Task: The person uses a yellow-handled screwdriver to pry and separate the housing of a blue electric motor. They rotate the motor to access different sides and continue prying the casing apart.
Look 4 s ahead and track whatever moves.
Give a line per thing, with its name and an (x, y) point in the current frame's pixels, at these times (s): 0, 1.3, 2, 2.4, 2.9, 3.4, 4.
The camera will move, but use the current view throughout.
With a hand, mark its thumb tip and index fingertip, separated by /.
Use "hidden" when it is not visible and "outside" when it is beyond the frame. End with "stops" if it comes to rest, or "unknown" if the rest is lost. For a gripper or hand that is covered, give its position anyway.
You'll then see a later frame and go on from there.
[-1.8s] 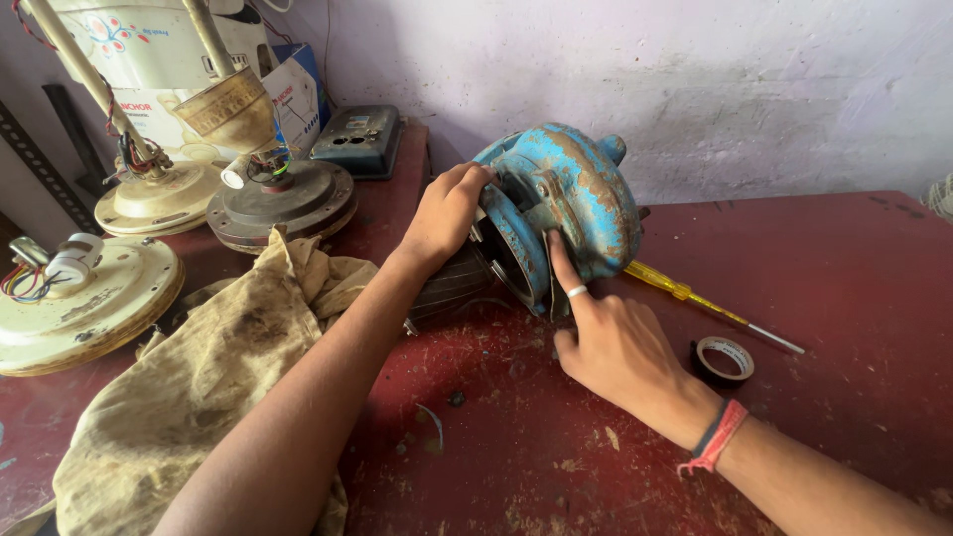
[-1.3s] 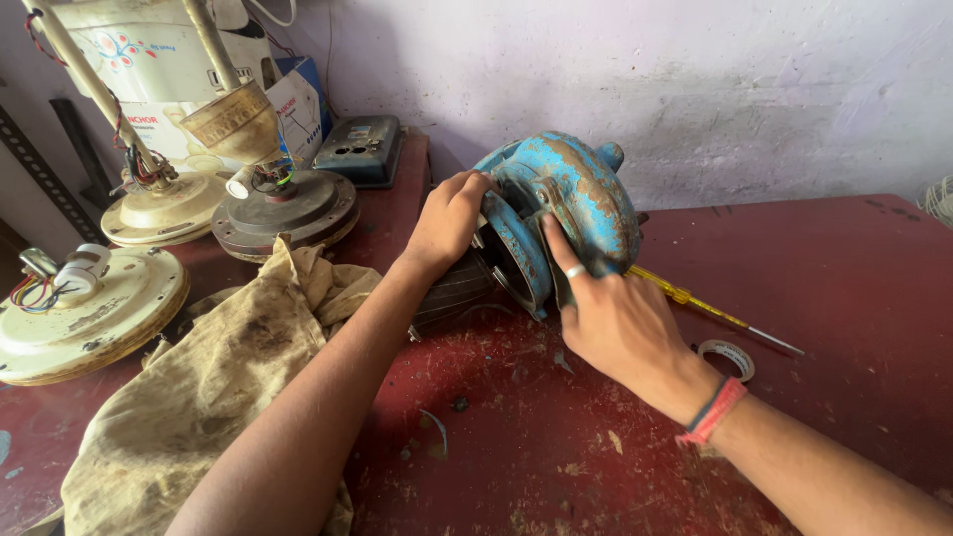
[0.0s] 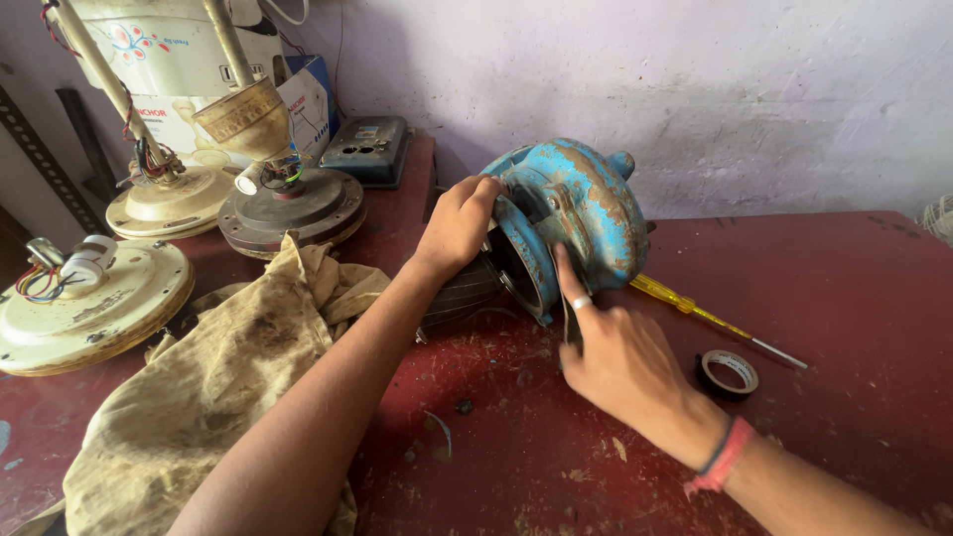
right hand: (572, 334)/(565, 227) (571, 327)/(557, 217) (572, 317)/(549, 203) (576, 299)/(549, 204) (573, 332)/(549, 208) (543, 293)/(547, 239) (569, 277)/(565, 248)

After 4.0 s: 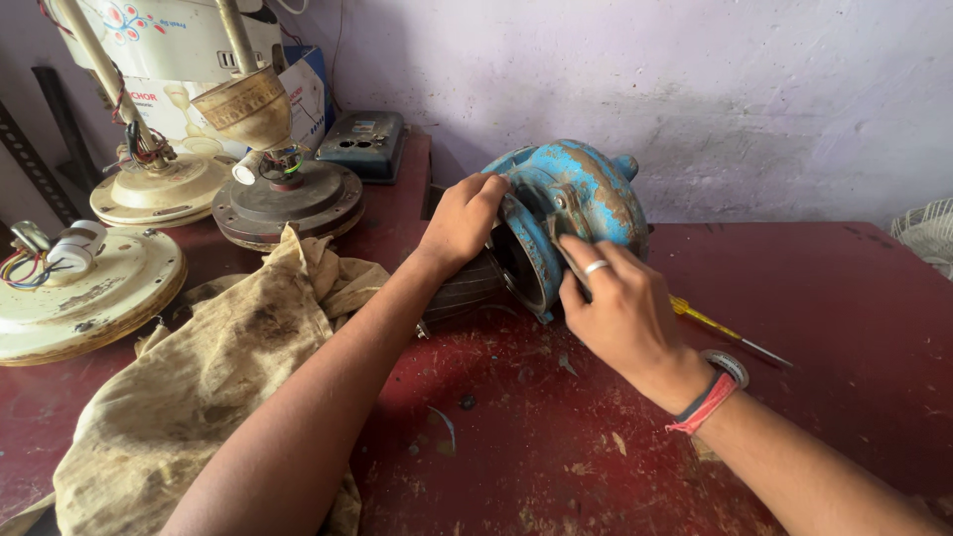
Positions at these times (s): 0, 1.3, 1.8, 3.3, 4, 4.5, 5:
right hand: (573, 277)/(571, 248) (567, 333)/(572, 226) (559, 338)/(567, 225) (554, 331)/(566, 230) (574, 334)/(577, 238) (579, 326)/(578, 222) (578, 321)/(577, 224)

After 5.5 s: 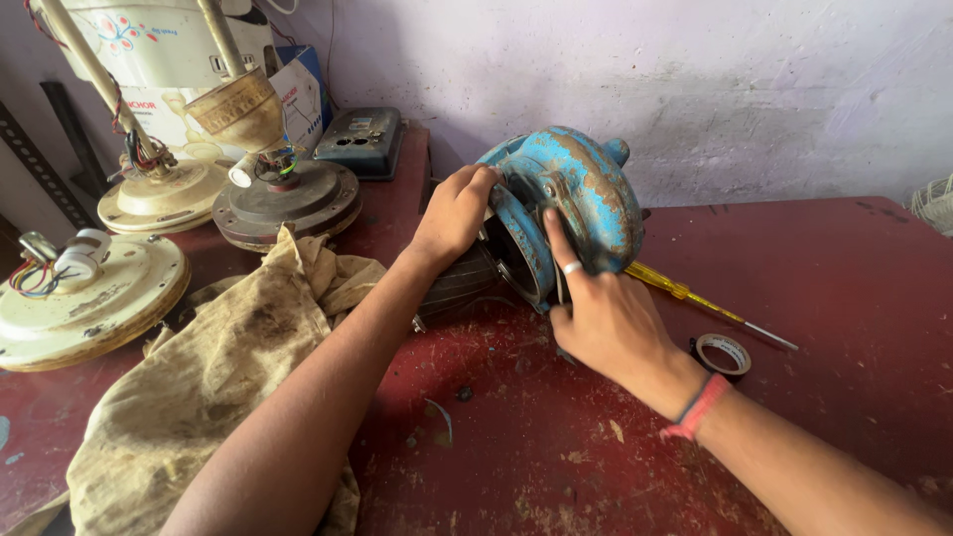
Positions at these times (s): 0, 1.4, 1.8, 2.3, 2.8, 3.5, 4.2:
folded piece of sandpaper: (551, 256) (549, 261) (546, 259) (555, 279) (561, 281) (562, 250) (552, 243)
left hand: (488, 171)/(496, 185) (489, 170)/(496, 187) (488, 170)/(496, 182) (489, 170)/(496, 182) (509, 159)/(502, 153) (521, 181)/(505, 182) (506, 181)/(486, 169)
right hand: (571, 313)/(566, 210) (564, 308)/(561, 204) (563, 299)/(555, 198) (575, 311)/(564, 213) (569, 285)/(563, 250) (569, 276)/(574, 249) (556, 318)/(561, 218)

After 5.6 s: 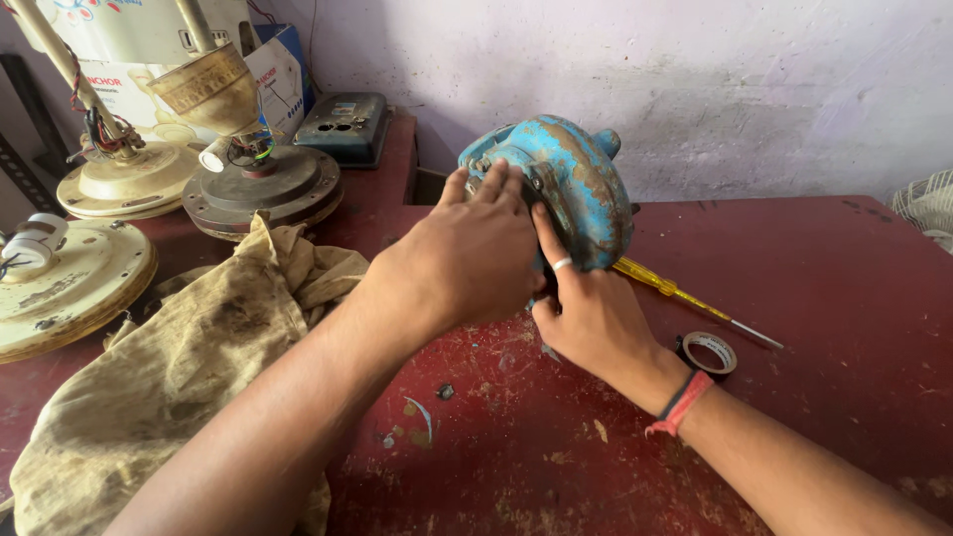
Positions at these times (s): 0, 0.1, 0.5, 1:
left hand: (536, 283)/(523, 218) (541, 297)/(523, 222) (548, 325)/(544, 201) (563, 350)/(545, 205)
right hand: (550, 301)/(552, 210) (542, 312)/(550, 238) (541, 332)/(559, 271) (524, 338)/(562, 320)

